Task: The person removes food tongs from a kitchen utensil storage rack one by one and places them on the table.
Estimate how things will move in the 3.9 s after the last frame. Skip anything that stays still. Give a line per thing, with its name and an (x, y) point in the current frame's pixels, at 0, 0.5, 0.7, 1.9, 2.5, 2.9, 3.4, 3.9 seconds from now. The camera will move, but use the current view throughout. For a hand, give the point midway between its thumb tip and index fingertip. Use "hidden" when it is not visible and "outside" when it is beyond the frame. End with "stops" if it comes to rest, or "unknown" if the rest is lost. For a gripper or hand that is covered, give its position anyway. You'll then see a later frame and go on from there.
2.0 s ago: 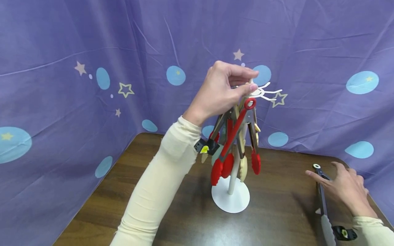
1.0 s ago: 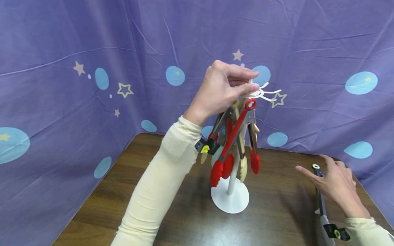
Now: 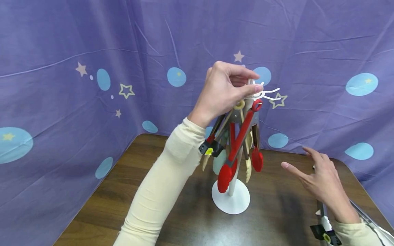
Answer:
red-tipped tongs: (241, 139) (241, 139) (241, 139) (241, 139) (250, 141) (248, 141) (248, 141) hidden
right hand: (290, 155) (273, 152) (268, 151) (249, 144) (245, 144) stops

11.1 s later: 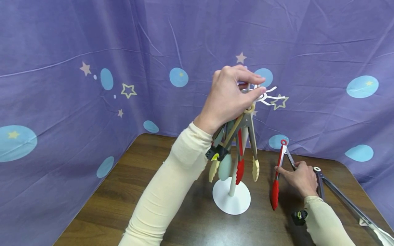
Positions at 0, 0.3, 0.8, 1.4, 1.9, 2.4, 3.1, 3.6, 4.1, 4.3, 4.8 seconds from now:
red-tipped tongs: (281, 165) (281, 166) (281, 168) (280, 171) (279, 173) (279, 175) stops
right hand: (282, 167) (282, 169) (281, 174) (280, 176) (279, 179) (277, 180) (277, 180) (277, 180) (279, 174) (280, 171) (279, 165)

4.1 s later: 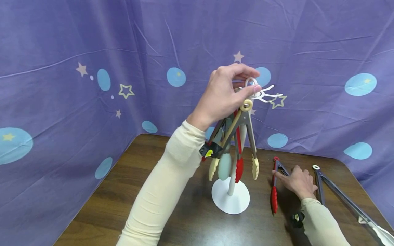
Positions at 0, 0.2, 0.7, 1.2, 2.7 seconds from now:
right hand: (278, 173) (279, 170) (278, 164) (277, 152) unknown

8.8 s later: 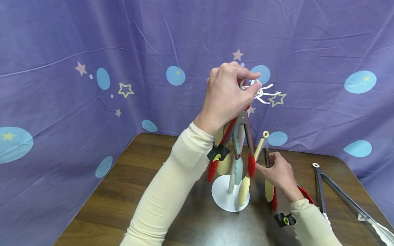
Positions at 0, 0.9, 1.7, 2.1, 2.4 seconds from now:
cream-tipped tongs: (259, 159) (253, 165) (246, 171) stops
right hand: (256, 160) (249, 165) (246, 168) (247, 170) (247, 171)

